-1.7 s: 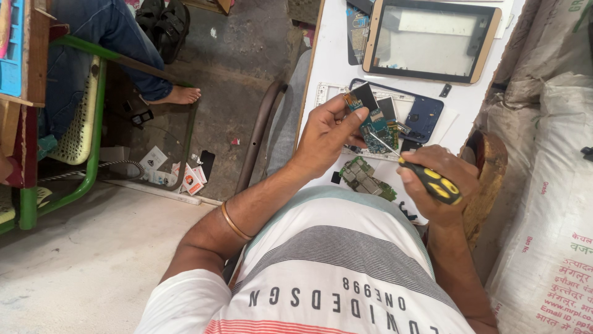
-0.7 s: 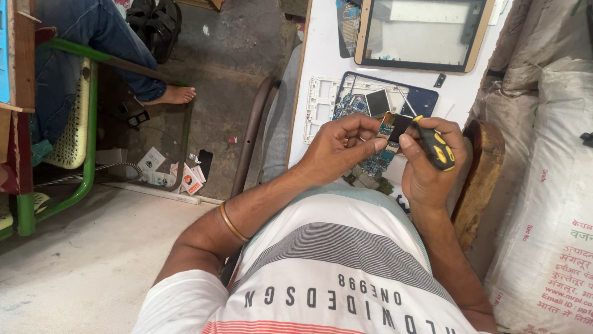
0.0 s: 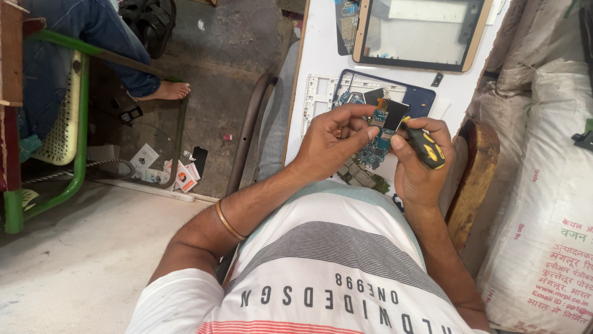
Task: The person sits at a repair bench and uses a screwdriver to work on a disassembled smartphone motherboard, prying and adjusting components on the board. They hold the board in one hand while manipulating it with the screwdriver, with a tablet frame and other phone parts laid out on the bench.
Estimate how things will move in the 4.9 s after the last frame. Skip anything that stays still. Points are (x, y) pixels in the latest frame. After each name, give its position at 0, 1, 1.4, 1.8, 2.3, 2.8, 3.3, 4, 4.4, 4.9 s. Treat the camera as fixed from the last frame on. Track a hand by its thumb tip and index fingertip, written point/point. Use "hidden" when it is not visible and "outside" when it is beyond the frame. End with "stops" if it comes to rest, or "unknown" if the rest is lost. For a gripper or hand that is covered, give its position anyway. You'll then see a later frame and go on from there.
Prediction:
teal phone motherboard with small screen: (383, 134) (387, 139) (378, 128) (373, 109) (372, 111) (369, 109) (373, 109) (375, 111) (371, 106) (363, 94)
black and yellow screwdriver: (419, 141) (424, 140) (426, 138) (416, 166) (406, 169) (411, 169) (416, 166) (415, 166) (413, 168) (434, 162)
left hand: (373, 134)/(377, 112) (373, 135)/(377, 127) (366, 119)/(369, 120) (357, 101)/(359, 103) (357, 105)/(359, 106) (355, 103)/(358, 105) (359, 104)/(361, 105) (361, 106)/(364, 106) (356, 99)/(359, 100) (343, 88)/(345, 92)
right hand: (398, 138)/(413, 122) (402, 141)/(420, 124) (407, 140)/(418, 125) (402, 168)/(411, 145) (391, 164)/(398, 147) (396, 164)/(403, 148) (400, 160)/(407, 145) (402, 163)/(406, 147) (397, 163)/(405, 145) (417, 157)/(427, 142)

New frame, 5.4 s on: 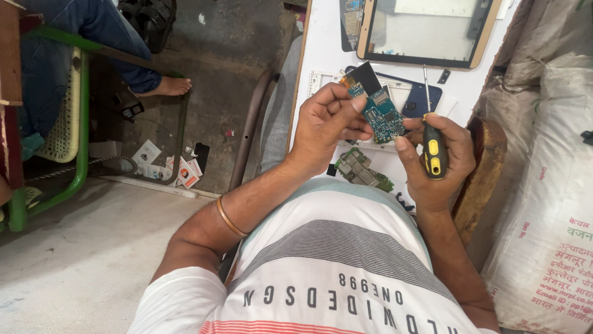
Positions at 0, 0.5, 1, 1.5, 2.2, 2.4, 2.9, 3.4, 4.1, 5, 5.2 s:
teal phone motherboard with small screen: (377, 106) (377, 106) (379, 113) (384, 110) (387, 115) (390, 119) (390, 126) (386, 130) (387, 121) (394, 132) (394, 137)
left hand: (358, 102)/(358, 103) (361, 108)/(355, 107) (365, 115)/(358, 115) (372, 113)/(368, 109) (378, 122)/(378, 113) (384, 131)/(386, 116) (385, 142)/(367, 131) (385, 151)/(394, 116) (376, 125)/(389, 97) (383, 134)/(391, 109) (384, 131)/(390, 119)
right hand: (399, 140)/(429, 119) (403, 138)/(436, 120) (392, 147)/(426, 125) (398, 138)/(428, 115) (403, 137)/(429, 116) (408, 135)/(433, 111) (410, 137)/(434, 109) (409, 139)/(424, 108) (403, 141)/(419, 115) (407, 137)/(420, 115) (407, 137)/(421, 115)

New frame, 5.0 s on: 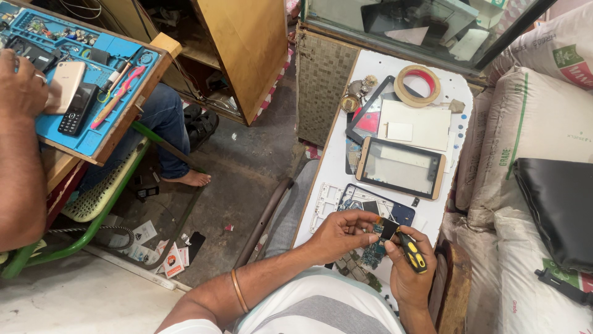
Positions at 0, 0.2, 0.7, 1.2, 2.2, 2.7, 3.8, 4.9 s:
teal phone motherboard with small screen: (381, 239) (381, 244) (378, 247) (367, 208) (367, 212) (367, 215) (368, 215) (363, 204)
black and yellow screwdriver: (408, 247) (410, 249) (408, 250) (426, 247) (409, 252) (415, 252) (411, 248) (399, 255)
left hand: (373, 238)/(379, 221) (374, 236)/(378, 228) (373, 239)/(374, 238) (357, 201)/(355, 201) (357, 201)/(358, 204) (357, 202)/(358, 204) (358, 204)/(359, 207) (352, 194)/(352, 196)
right hand: (391, 246)/(401, 230) (392, 246)/(402, 230) (387, 247)/(398, 230) (411, 244)/(421, 228) (403, 248)/(405, 234) (405, 249)/(410, 234) (399, 245)/(403, 230) (389, 253)/(393, 238)

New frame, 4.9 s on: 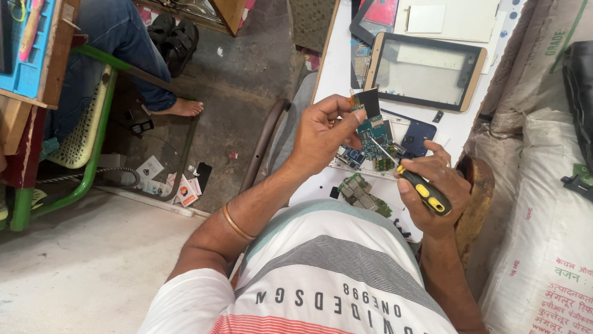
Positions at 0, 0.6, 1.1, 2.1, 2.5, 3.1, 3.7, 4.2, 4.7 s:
teal phone motherboard with small screen: (372, 125) (362, 118) (367, 117) (469, 118) (389, 138) (381, 141) stops
black and yellow screwdriver: (414, 182) (427, 183) (439, 170) (494, 162) (443, 162) (433, 162) (427, 164) (407, 170) (413, 170)
left hand: (359, 114)/(359, 116) (350, 105)/(351, 107) (356, 106)/(356, 107) (452, 109)/(462, 99) (372, 140)/(378, 129) (374, 155)/(379, 126) (376, 158)/(380, 121) (378, 157)/(378, 132) (368, 131)/(368, 137)
right hand: (402, 180)/(408, 163) (413, 182)/(418, 166) (429, 170)/(437, 152) (475, 155)/(494, 148) (426, 154)/(444, 142) (418, 157)/(433, 144) (411, 162)/(426, 147) (389, 168)/(400, 151) (400, 164)/(394, 153)

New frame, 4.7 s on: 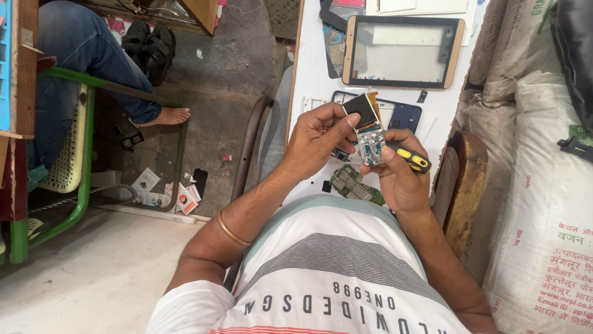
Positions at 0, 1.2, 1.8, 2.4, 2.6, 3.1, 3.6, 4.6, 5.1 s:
teal phone motherboard with small screen: (368, 131) (371, 143) (377, 147) (378, 149) (378, 149) (379, 149) (378, 144) (364, 147) (364, 150)
black and yellow screwdriver: (403, 154) (410, 149) (413, 152) (415, 154) (415, 154) (416, 154) (416, 159) (395, 174) (399, 174)
left hand: (353, 120)/(354, 126) (363, 144)/(363, 99) (365, 149)/(366, 103) (365, 152)/(367, 108) (366, 152)/(368, 108) (365, 152)/(368, 108) (367, 146)/(365, 131) (355, 141)/(365, 137) (353, 138)/(361, 142)
right hand: (389, 149)/(383, 139) (389, 151)/(402, 133) (387, 151)/(405, 134) (390, 152)/(407, 137) (389, 153)/(406, 137) (391, 152)/(408, 137) (388, 152)/(409, 140) (368, 165)/(387, 153) (374, 165)/(392, 155)

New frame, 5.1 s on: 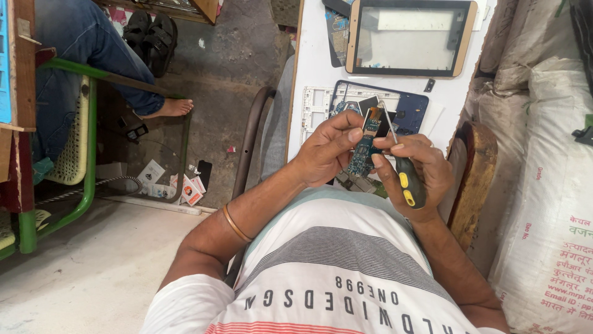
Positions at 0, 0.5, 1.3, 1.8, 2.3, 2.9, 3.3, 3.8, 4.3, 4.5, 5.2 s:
teal phone motherboard with small screen: (368, 142) (366, 126) (369, 123) (370, 123) (371, 124) (371, 125) (366, 124) (355, 117) (361, 122) (361, 123) (356, 120)
black and yellow screwdriver: (403, 167) (399, 159) (390, 159) (391, 160) (395, 158) (395, 159) (399, 160) (406, 177) (400, 177) (399, 177) (419, 168)
left hand: (356, 130)/(365, 134) (351, 121)/(358, 115) (355, 125)/(355, 124) (359, 133)/(358, 125) (361, 135)/(360, 125) (360, 136)/(358, 126) (355, 127)/(355, 116) (338, 112)/(349, 98) (345, 119)/(354, 105) (344, 120)/(353, 106) (338, 117)/(349, 104)
right hand: (377, 157)/(397, 147) (366, 162)/(396, 141) (357, 158)/(386, 140) (359, 160)/(386, 140) (365, 156)/(389, 137) (365, 157)/(389, 137) (372, 159)/(395, 139) (393, 179)/(403, 154) (382, 172)/(392, 154) (382, 168)/(389, 155) (405, 163)/(412, 147)

